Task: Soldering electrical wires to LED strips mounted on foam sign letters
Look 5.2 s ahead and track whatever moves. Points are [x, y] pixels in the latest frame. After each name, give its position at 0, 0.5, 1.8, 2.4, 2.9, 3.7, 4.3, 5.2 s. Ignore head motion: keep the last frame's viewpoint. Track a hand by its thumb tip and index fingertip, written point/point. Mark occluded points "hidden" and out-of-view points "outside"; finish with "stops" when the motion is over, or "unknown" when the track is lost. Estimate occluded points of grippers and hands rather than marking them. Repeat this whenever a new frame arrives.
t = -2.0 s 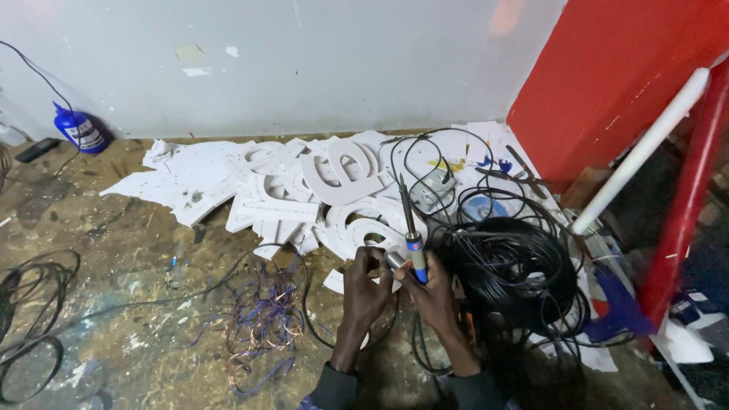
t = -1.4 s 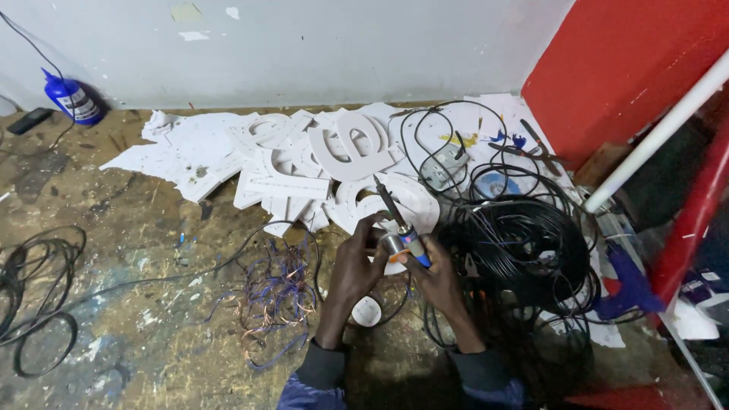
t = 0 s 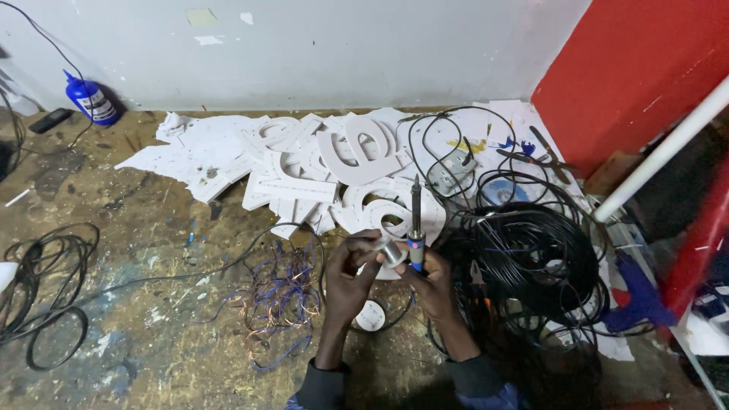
soldering iron with blue and grey handle: [416, 231] [415, 221] [425, 212] [436, 218] [429, 220] [407, 230] stops
left hand: [381, 254]/[374, 249] [371, 255]/[360, 241] [391, 276]/[389, 260] [388, 269]/[376, 248] [379, 261]/[377, 254] [368, 261]/[367, 236] [370, 260]/[371, 245] [376, 264]/[361, 242]
right hand: [393, 262]/[397, 241] [399, 260]/[395, 247] [405, 260]/[409, 245] [403, 257]/[410, 247] [391, 267]/[405, 250] [383, 268]/[395, 249] [381, 270]/[397, 252] [380, 271]/[390, 258]

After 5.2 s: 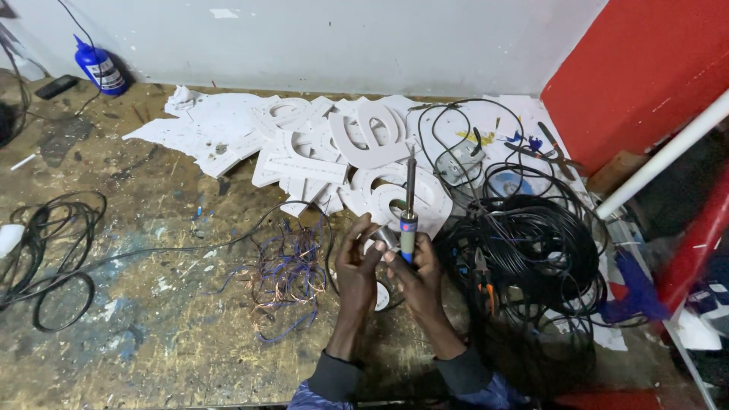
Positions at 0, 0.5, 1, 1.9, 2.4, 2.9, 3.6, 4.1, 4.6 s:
soldering iron with blue and grey handle: [409, 213] [416, 228] [430, 229] [407, 234] [401, 236] [397, 237] [397, 239] [415, 229] [416, 232]
small spool of solder wire: [385, 238] [392, 245] [388, 250] [379, 250] [377, 248] [372, 248] [380, 250] stops
left hand: [383, 245]/[368, 223] [383, 247]/[385, 235] [385, 244]/[386, 230] [382, 246]/[377, 225] [375, 247]/[372, 226] [372, 249]/[367, 229] [385, 244]/[376, 217] [384, 247]/[388, 228] [376, 244]/[381, 232]
right hand: [386, 253]/[396, 241] [390, 258]/[399, 242] [399, 249]/[394, 246] [383, 254]/[380, 253] [386, 258]/[387, 260] [379, 260]/[378, 253] [397, 263]/[392, 243] [395, 261]/[396, 244] [395, 270]/[389, 243]

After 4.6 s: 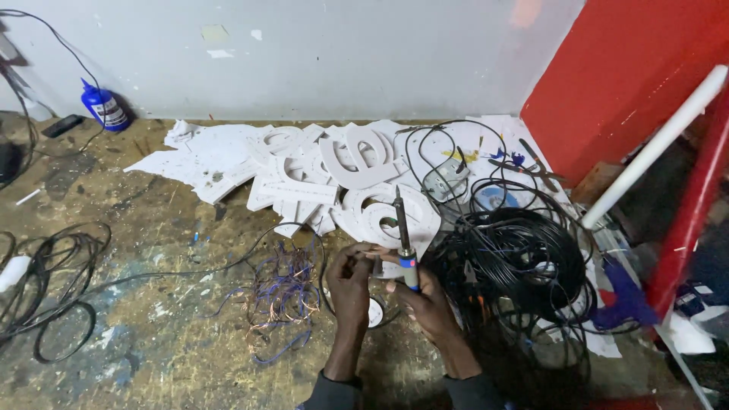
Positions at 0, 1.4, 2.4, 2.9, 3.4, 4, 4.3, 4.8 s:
soldering iron with blue and grey handle: [406, 247] [393, 255] [407, 244] [420, 242] [420, 247] [437, 243] [410, 244] [422, 244]
small spool of solder wire: [375, 263] [372, 257] [381, 261] [386, 256] [381, 255] [378, 258] [391, 265] [399, 277]
left hand: [368, 260]/[372, 249] [374, 254]/[365, 239] [390, 263]/[370, 251] [389, 262]/[376, 243] [385, 263]/[368, 252] [375, 258]/[375, 257] [384, 268]/[387, 268] [360, 266]/[363, 269]
right hand: [387, 284]/[380, 259] [392, 283]/[392, 275] [393, 271]/[390, 254] [397, 281]/[392, 262] [393, 286]/[386, 259] [403, 271]/[404, 263] [388, 266]/[387, 254] [407, 264]/[396, 266]

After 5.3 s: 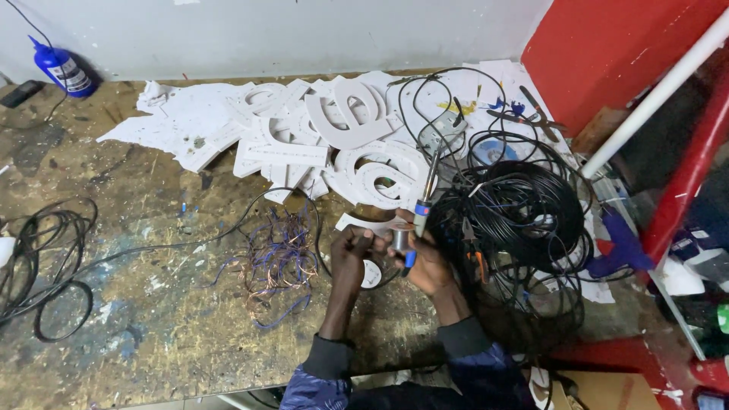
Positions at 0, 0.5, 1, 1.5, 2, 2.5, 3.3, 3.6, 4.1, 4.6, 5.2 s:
soldering iron with blue and grey handle: [424, 202] [409, 204] [393, 217] [413, 212] [397, 209] [424, 204] [422, 203] [427, 209] [389, 241] stops
small spool of solder wire: [400, 238] [387, 241] [368, 248] [383, 253] [356, 250] [381, 242] [379, 239] [357, 227] [330, 217] stops
left hand: [368, 232]/[372, 238] [360, 228]/[354, 222] [371, 260]/[373, 236] [378, 246]/[391, 240] [349, 243]/[364, 240] [379, 236]/[392, 236] [373, 230]/[386, 236] [346, 219]/[368, 223] [319, 213]/[336, 212] [318, 210]/[332, 219] [319, 214]/[332, 224]
right hand: [409, 235]/[398, 212] [396, 235]/[385, 214] [372, 251]/[375, 230] [397, 241]/[397, 239] [374, 241]/[373, 243] [401, 233]/[399, 236] [393, 233]/[396, 238] [412, 234]/[409, 225] [407, 265]/[403, 246] stops

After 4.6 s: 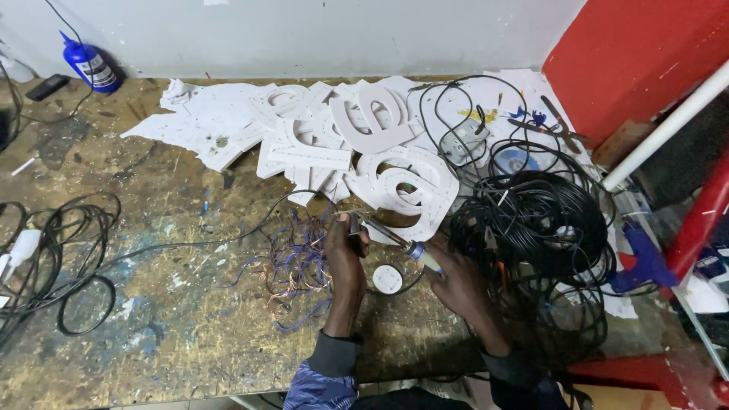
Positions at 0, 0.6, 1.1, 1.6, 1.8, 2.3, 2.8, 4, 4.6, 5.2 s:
soldering iron with blue and grey handle: [410, 247] [409, 249] [427, 235] [414, 221] [414, 222] [410, 223] [413, 216] [433, 201] [411, 212] [409, 228]
small spool of solder wire: [354, 223] [354, 226] [363, 230] [386, 248] [386, 250] [383, 252] [385, 255] [375, 266] [358, 258] [352, 269]
left hand: [341, 216]/[354, 225] [343, 219]/[356, 230] [351, 222]/[369, 226] [376, 244]/[392, 249] [380, 242]/[396, 251] [378, 248]/[392, 255] [382, 246]/[396, 248] [375, 265]/[384, 270] [364, 255]/[365, 254] [363, 268]/[357, 258]
right hand: [423, 272]/[419, 250] [424, 276]/[422, 253] [411, 256]/[414, 253] [402, 245]/[400, 237] [401, 249]/[400, 237] [401, 248]/[399, 240] [395, 251]/[400, 242] [408, 238]/[412, 225] [403, 246]/[401, 236] [402, 256]/[405, 250]

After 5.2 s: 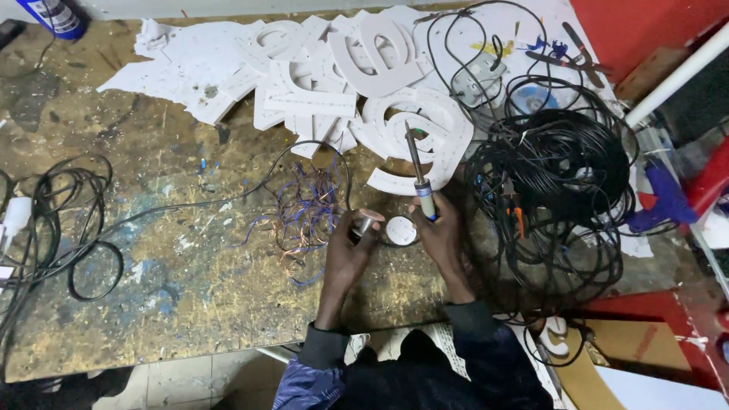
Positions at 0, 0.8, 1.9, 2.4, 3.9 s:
soldering iron with blue and grey handle: [420, 180] [409, 192] [417, 191] [448, 197] [436, 192]
small spool of solder wire: [364, 224] [378, 222] [384, 221] [411, 223] [386, 211]
left hand: [376, 223]/[369, 214] [390, 226]/[380, 212] [367, 206]/[375, 210] [358, 201]/[366, 208] [388, 222]/[382, 205]
right hand: [414, 209]/[416, 202] [394, 217]/[396, 209] [390, 218]/[401, 212] [414, 221]/[416, 210] [417, 220]/[419, 204]

